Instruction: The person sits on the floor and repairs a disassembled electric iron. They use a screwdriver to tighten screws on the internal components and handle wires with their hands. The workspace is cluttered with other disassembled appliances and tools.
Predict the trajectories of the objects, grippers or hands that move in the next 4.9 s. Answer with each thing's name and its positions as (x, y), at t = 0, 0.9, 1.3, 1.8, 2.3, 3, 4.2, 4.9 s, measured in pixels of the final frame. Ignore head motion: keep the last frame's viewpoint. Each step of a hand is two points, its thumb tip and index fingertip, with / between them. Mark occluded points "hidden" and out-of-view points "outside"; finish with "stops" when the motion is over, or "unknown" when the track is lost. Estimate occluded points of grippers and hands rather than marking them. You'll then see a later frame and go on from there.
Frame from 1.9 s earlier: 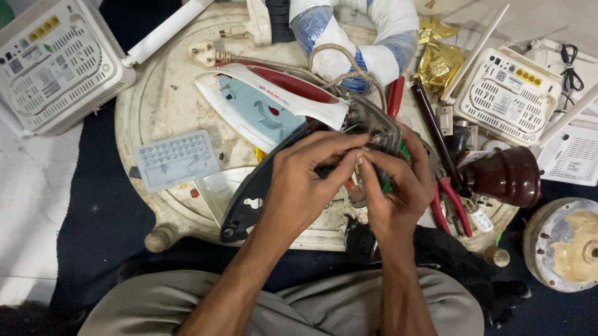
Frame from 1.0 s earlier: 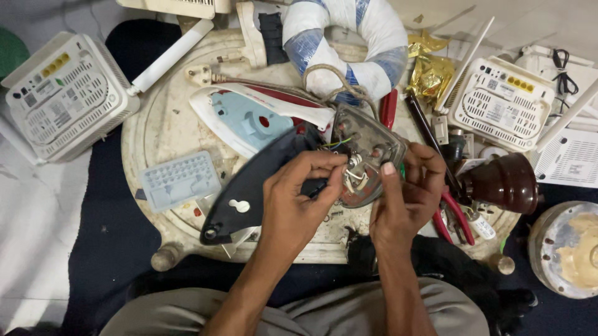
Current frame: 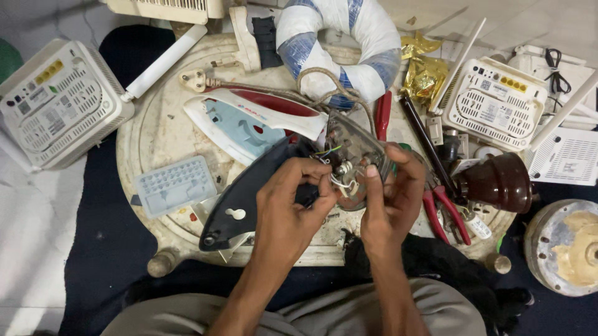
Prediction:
black plastic iron cover: (247, 198) (238, 188) (242, 188) (242, 195) (235, 193) (242, 193) (246, 195) (248, 195)
white, red and blue iron body: (255, 123) (250, 118) (249, 120) (255, 119) (255, 119) (266, 120) stops
left hand: (331, 188)/(324, 166) (329, 186)/(323, 167) (338, 188)/(333, 173) (337, 196)/(328, 181) (327, 189)/(318, 174) (338, 191)/(333, 179) (338, 182)/(348, 171) (342, 186)/(352, 172)
right hand: (371, 170)/(394, 152) (367, 175)/(389, 165) (372, 171)/(396, 153) (374, 177)/(396, 166) (376, 189)/(398, 182) (377, 196)/(402, 191) (359, 197)/(403, 178) (354, 197)/(401, 175)

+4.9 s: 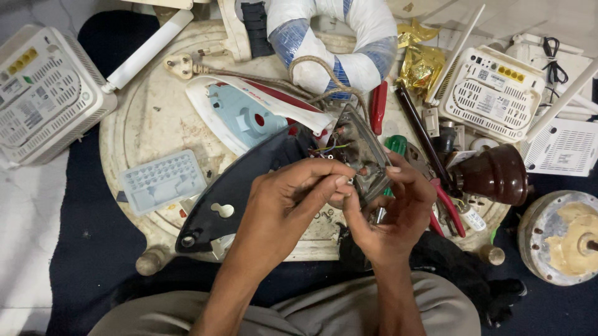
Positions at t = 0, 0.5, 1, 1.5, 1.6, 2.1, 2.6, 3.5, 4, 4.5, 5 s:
metal iron soleplate with wiring: (360, 155) (360, 154) (359, 152) (356, 151) (356, 150) (355, 152) (356, 152) (358, 147) (357, 146) (358, 143) (360, 141)
left hand: (337, 182)/(348, 168) (329, 177)/(340, 164) (332, 174)/(333, 158) (327, 165)/(324, 149) (328, 165)/(323, 148) (329, 165)/(323, 151) (335, 173)/(329, 156) (345, 190)/(352, 175) (354, 198)/(359, 187) (362, 203)/(362, 188) (361, 205)/(364, 187)
right hand: (349, 193)/(398, 170) (346, 190)/(398, 169) (350, 185)/(388, 169) (355, 183)/(373, 165) (356, 183)/(384, 167) (360, 184)/(368, 178) (361, 185)/(367, 178) (362, 185)/(371, 178) (363, 186)/(380, 179) (361, 190)/(379, 177) (362, 192)/(381, 177)

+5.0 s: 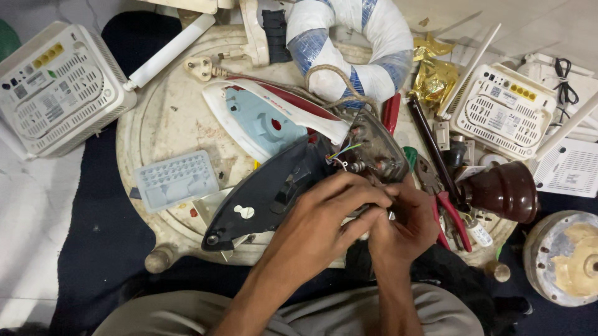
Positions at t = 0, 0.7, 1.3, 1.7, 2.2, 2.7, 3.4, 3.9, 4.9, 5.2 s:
metal iron soleplate with wiring: (377, 154) (377, 155) (370, 151) (369, 159) (359, 162) (347, 164) (349, 163) (355, 164) (363, 165) (360, 160)
black plastic iron cover: (265, 193) (274, 196) (274, 195) (273, 197) (271, 187) (282, 191) (283, 190) (293, 193) (277, 197) (274, 198)
left hand: (378, 217)/(382, 199) (354, 212)/(354, 203) (357, 203)/(354, 191) (347, 203)/(351, 194) (357, 222)/(338, 202) (341, 207)/(323, 199) (341, 204)/(324, 196) (352, 204)/(337, 196) (350, 186)/(352, 175) (351, 187)/(345, 174)
right hand: (376, 204)/(395, 190) (375, 185)/(389, 186) (382, 188)/(393, 170) (391, 189)/(396, 173) (385, 192)/(374, 181) (372, 206)/(372, 192) (355, 192)/(362, 186) (370, 192)/(367, 187) (368, 181)/(355, 173) (355, 186)/(351, 172)

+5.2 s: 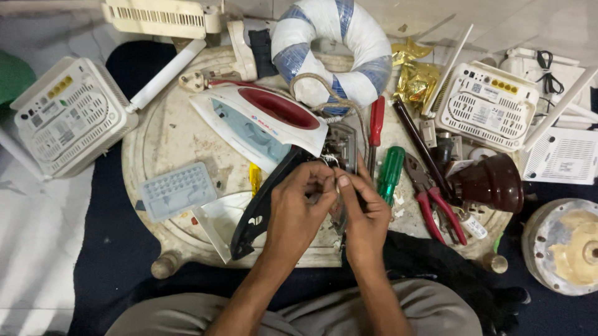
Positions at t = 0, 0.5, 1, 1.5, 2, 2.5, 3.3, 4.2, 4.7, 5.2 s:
black plastic iron cover: (263, 198) (261, 202) (249, 193) (249, 188) (253, 190) (255, 192) (253, 193) (242, 190) stops
white, red and blue iron body: (262, 123) (262, 123) (254, 120) (253, 121) (254, 122) (256, 124) (256, 124) (247, 119) stops
left hand: (334, 184)/(329, 173) (324, 177)/(324, 165) (317, 166)/(320, 154) (321, 177)/(329, 166) (327, 180)/(335, 167) (332, 184)/(338, 168) (329, 183)/(334, 173) (316, 171)/(324, 162) (316, 172)/(315, 160) (316, 175)/(321, 161)
right hand: (342, 183)/(338, 171) (350, 171)/(357, 154) (359, 184)/(374, 160) (357, 182)/(350, 165) (348, 184)/(350, 163) (349, 182)/(351, 164) (345, 185)/(348, 168) (333, 190)/(336, 179) stops

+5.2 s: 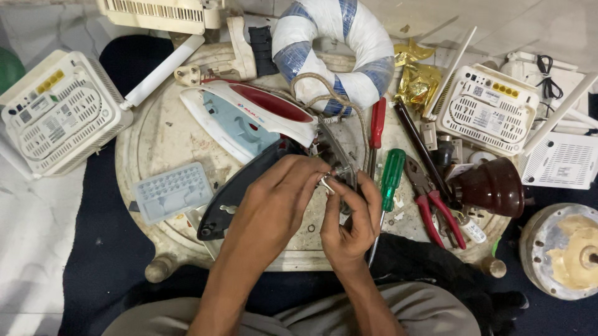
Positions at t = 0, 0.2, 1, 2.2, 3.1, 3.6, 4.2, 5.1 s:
metal iron soleplate with wiring: (336, 157) (336, 158) (334, 157) (335, 159) (335, 159) (342, 158) (354, 164) (358, 165)
black plastic iron cover: (239, 191) (237, 192) (235, 191) (234, 193) (233, 192) (224, 189) (246, 192) (243, 195)
white, red and blue iron body: (247, 119) (247, 119) (247, 119) (247, 119) (247, 119) (243, 118) (257, 129) (256, 125)
left hand: (318, 178)/(322, 164) (318, 180)/(321, 164) (325, 171)/(326, 164) (321, 170)/(325, 165) (321, 173)/(329, 169) (329, 177)/(336, 169) (339, 180)/(343, 169) (333, 190)/(331, 175)
right hand: (332, 191)/(335, 181) (332, 190)/(336, 182) (338, 195)/(336, 183) (342, 186)/(354, 161) (344, 184)/(351, 163) (355, 188)/(370, 174) (369, 189)/(364, 173) (377, 189)/(402, 170)

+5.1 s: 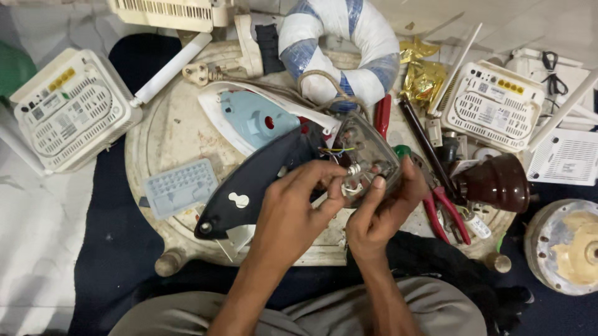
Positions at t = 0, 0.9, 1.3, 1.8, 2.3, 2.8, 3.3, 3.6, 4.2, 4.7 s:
metal iron soleplate with wiring: (364, 159) (382, 178) (385, 189) (379, 179) (373, 176) (370, 178) (370, 177) (370, 179) (371, 182) (363, 182)
black plastic iron cover: (254, 185) (277, 190) (276, 198) stops
white, red and blue iron body: (264, 118) (287, 117) (286, 127) stops
left hand: (340, 183)/(338, 168) (348, 215)/(343, 201) (356, 228)/(359, 206) (356, 221)/(363, 203) (355, 214)/(359, 196) (356, 205)/(359, 192) (358, 205)/(361, 192) (348, 213)/(349, 194) (342, 237)/(344, 209) (332, 202)/(331, 174)
right hand: (383, 183)/(408, 163) (382, 211)/(390, 196) (388, 221)/(389, 207) (377, 219)/(382, 198) (373, 214)/(379, 193) (364, 217)/(379, 187) (362, 218)/(381, 189) (368, 214)/(380, 190) (360, 218)/(381, 194) (362, 218)/(375, 201)

